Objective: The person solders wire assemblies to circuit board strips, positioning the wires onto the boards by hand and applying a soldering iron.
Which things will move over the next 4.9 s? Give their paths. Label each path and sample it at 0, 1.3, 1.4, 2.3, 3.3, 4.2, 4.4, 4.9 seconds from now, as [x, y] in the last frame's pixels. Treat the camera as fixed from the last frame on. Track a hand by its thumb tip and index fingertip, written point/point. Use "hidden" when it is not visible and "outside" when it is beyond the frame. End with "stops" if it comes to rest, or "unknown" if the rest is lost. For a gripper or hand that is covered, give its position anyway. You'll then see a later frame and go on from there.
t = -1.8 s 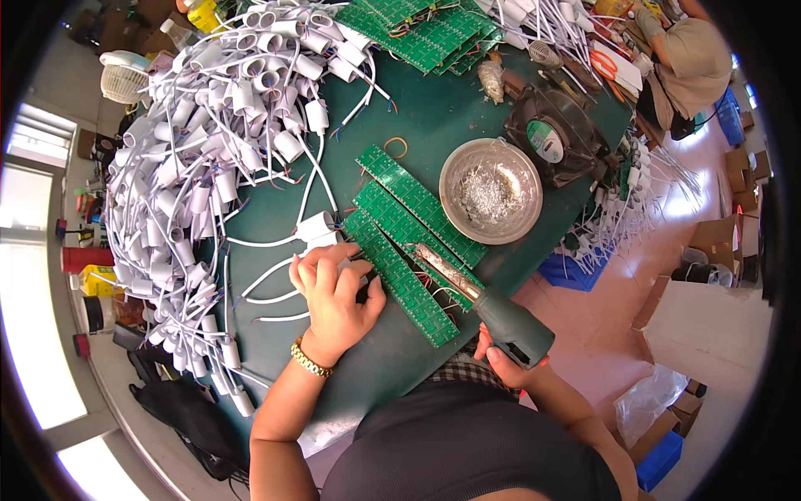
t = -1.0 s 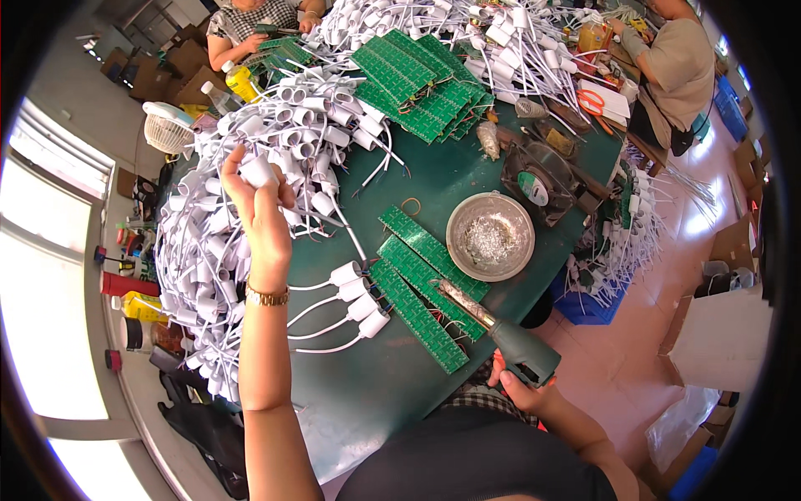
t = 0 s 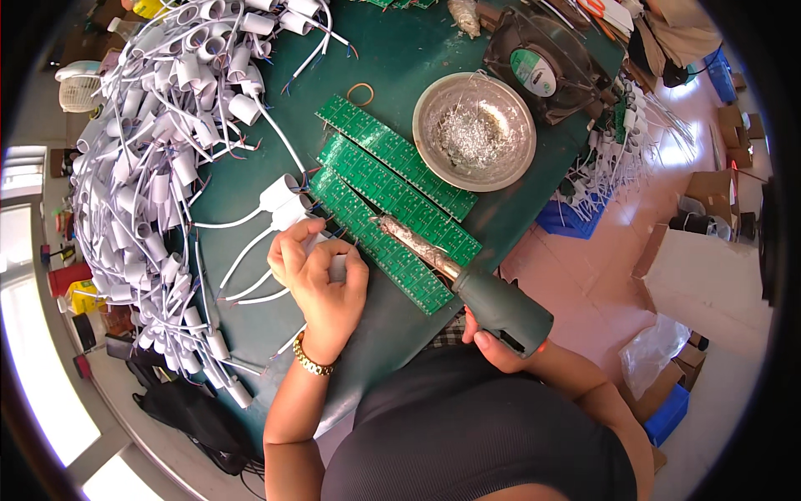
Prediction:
dark green soldering gun: [486, 298] [499, 296] [498, 295] [483, 307] [502, 259] [489, 246] stops
white lamp socket with cable: [244, 109] [244, 109] [244, 109] [244, 109] [244, 109] [238, 107] [243, 92] [187, 75]
left hand: [347, 255]/[346, 253] [346, 256]/[346, 252] [346, 256]/[346, 253] [351, 258]/[349, 252] [356, 253]/[351, 250] [273, 138]/[265, 122] [279, 92]/[258, 81] [166, 176]/[140, 124]
right hand: [473, 334]/[467, 316] [479, 334]/[473, 322] [477, 334]/[471, 322] [473, 344]/[470, 332] [485, 325]/[462, 279] [473, 305]/[454, 263] [472, 301]/[457, 260] [471, 298]/[456, 260]

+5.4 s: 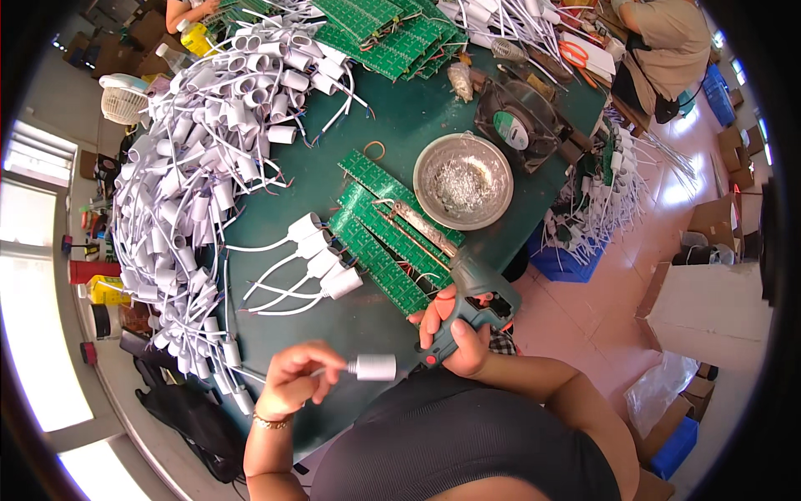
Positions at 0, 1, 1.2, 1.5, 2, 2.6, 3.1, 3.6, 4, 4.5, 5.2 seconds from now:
dark green soldering gun: [471, 276] [469, 280] [470, 280] [467, 280] [492, 324] [486, 339] [481, 341] [488, 344] [487, 341] [497, 325] [487, 345]
white lamp socket with cable: [376, 367] [349, 328] [343, 326] [350, 318] [363, 302] stops
left hand: [309, 382]/[334, 360] [356, 325]/[350, 310] [348, 323]/[343, 311] [361, 315]/[361, 308] [367, 296]/[369, 287] stops
right hand: [456, 323]/[444, 292] [458, 335]/[438, 299] [458, 335]/[439, 299] [452, 341]/[435, 300] [472, 367]/[458, 350] [480, 373]/[475, 364] [471, 376]/[465, 359] [479, 364]/[477, 358] [472, 369]/[471, 354] [476, 362]/[470, 341] [476, 372]/[470, 354]

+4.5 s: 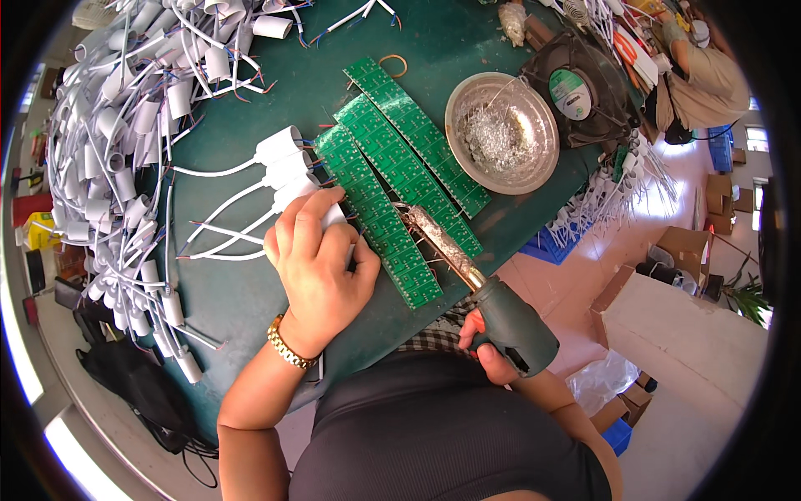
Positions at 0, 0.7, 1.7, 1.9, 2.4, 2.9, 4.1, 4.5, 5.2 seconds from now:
dark green soldering gun: [503, 311] [478, 325] [485, 311] [478, 315] [503, 315] [502, 236] [496, 263] [491, 258] [487, 264]
white lamp socket with cable: [350, 257] [348, 258] [351, 254] [350, 255] [353, 255] [350, 252] [361, 208] [354, 204] [354, 204]
left hand: [351, 245]/[351, 239] [350, 249]/[352, 245] [353, 244]/[352, 244] [355, 243]/[354, 244] [356, 241]/[352, 243] [354, 242]/[353, 242] [305, 168]/[326, 149] [240, 57]/[234, 63] [212, 173]/[205, 146]
right hand: [477, 352]/[466, 322] [460, 353]/[460, 334] [462, 354]/[456, 325] [456, 355]/[456, 335] [475, 361]/[465, 327] [477, 301]/[456, 249] [454, 325]/[450, 266] [452, 317]/[449, 263] [450, 325]/[445, 266]

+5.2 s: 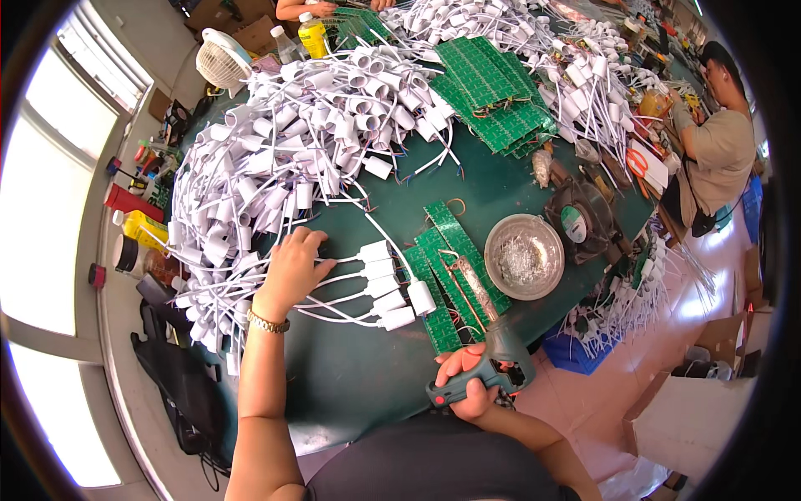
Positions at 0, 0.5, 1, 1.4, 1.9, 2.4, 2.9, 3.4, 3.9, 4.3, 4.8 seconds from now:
dark green soldering gun: [503, 346] [496, 347] [516, 365] [530, 362] [521, 359] [530, 363] [517, 387] [506, 410] [498, 412] [532, 397] [507, 414]
white lamp socket with cable: hidden [333, 313] [406, 337] [399, 337] [397, 340] [395, 344] [400, 337] stops
left hand: [319, 255]/[318, 235] [342, 324]/[350, 318] [420, 344]/[426, 337] [413, 351]/[420, 339] [404, 352]/[414, 334] [404, 357]/[412, 344] [414, 337]/[424, 328] stops
right hand: [472, 385]/[474, 346] [460, 389]/[461, 352] [488, 408]/[488, 368] [499, 406]/[501, 368] [495, 408]/[493, 371] [502, 410]/[502, 374] [498, 418]/[494, 397] [481, 431]/[486, 411] [486, 426]/[487, 414] [500, 415]/[502, 408] [482, 433]/[486, 413]

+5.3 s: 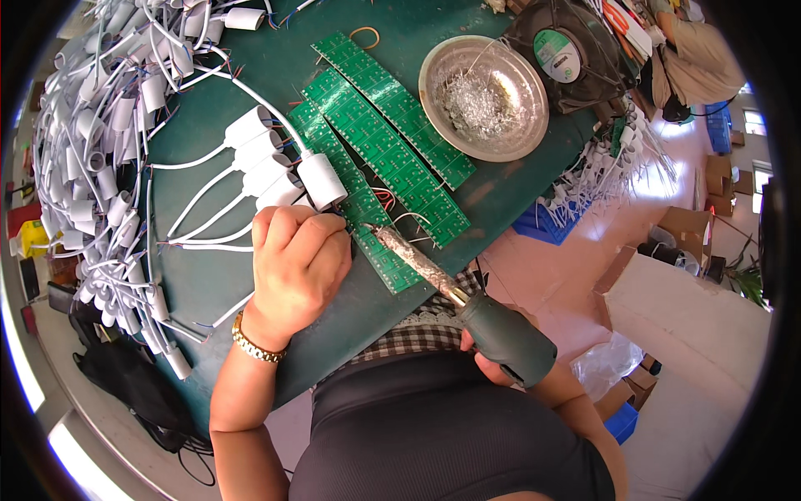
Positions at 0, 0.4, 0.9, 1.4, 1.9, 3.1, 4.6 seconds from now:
dark green soldering gun: [492, 324] [513, 302] [542, 258] [531, 259] [524, 272] [508, 318] [559, 308]
white lamp socket with cable: [317, 238] [314, 241] [376, 196] stops
white lamp socket with cable: hidden hidden [153, 298] [103, 343] [346, 293] [333, 275] [296, 197]
left hand: [335, 243]/[345, 234] [340, 243]/[347, 234] [172, 306]/[150, 292] [96, 350]/[88, 335] [351, 296]/[346, 272] [341, 264]/[343, 262] [255, 173]/[278, 174]
right hand: [463, 350]/[464, 330] [484, 346]/[475, 307] [514, 311]/[511, 265] [501, 313]/[494, 267] [491, 329]/[486, 277] [484, 366]/[475, 332] [518, 350]/[520, 304]

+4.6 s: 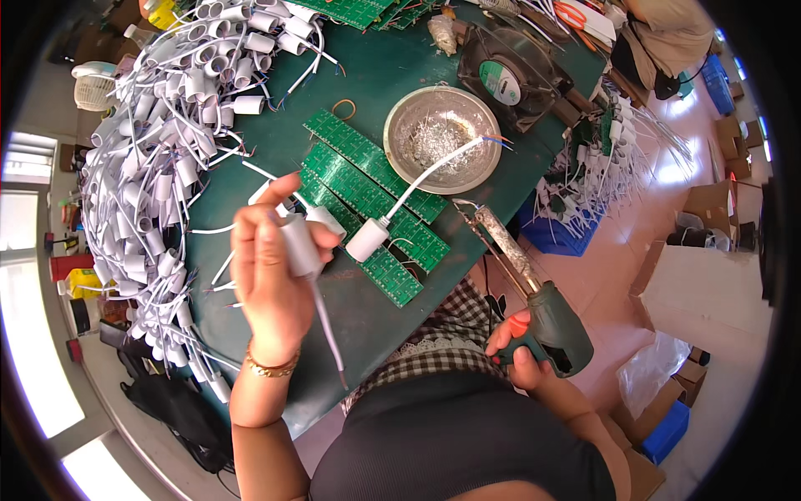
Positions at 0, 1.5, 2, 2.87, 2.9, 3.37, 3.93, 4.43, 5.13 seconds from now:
dark green soldering gun: [552, 313] [488, 342] [506, 339] [497, 344] [495, 343] [487, 341] [599, 304] hidden hidden
white lamp socket with cable: [298, 245] [352, 290] [352, 290] [345, 290] [346, 291] [354, 291] [358, 288] hidden hidden
left hand: [268, 232]/[285, 231] [360, 283]/[357, 281] [359, 281]/[356, 278] [356, 283]/[356, 281] [357, 283]/[356, 281] [362, 281]/[359, 280] [364, 278]/[360, 276] [360, 272]/[356, 272] [368, 274]/[362, 270]
right hand: [515, 357]/[514, 315] [473, 369]/[473, 361] [476, 365]/[480, 354] [474, 374]/[471, 359] [474, 377]/[472, 360] [468, 375]/[472, 360] [552, 339]/[563, 294] unknown

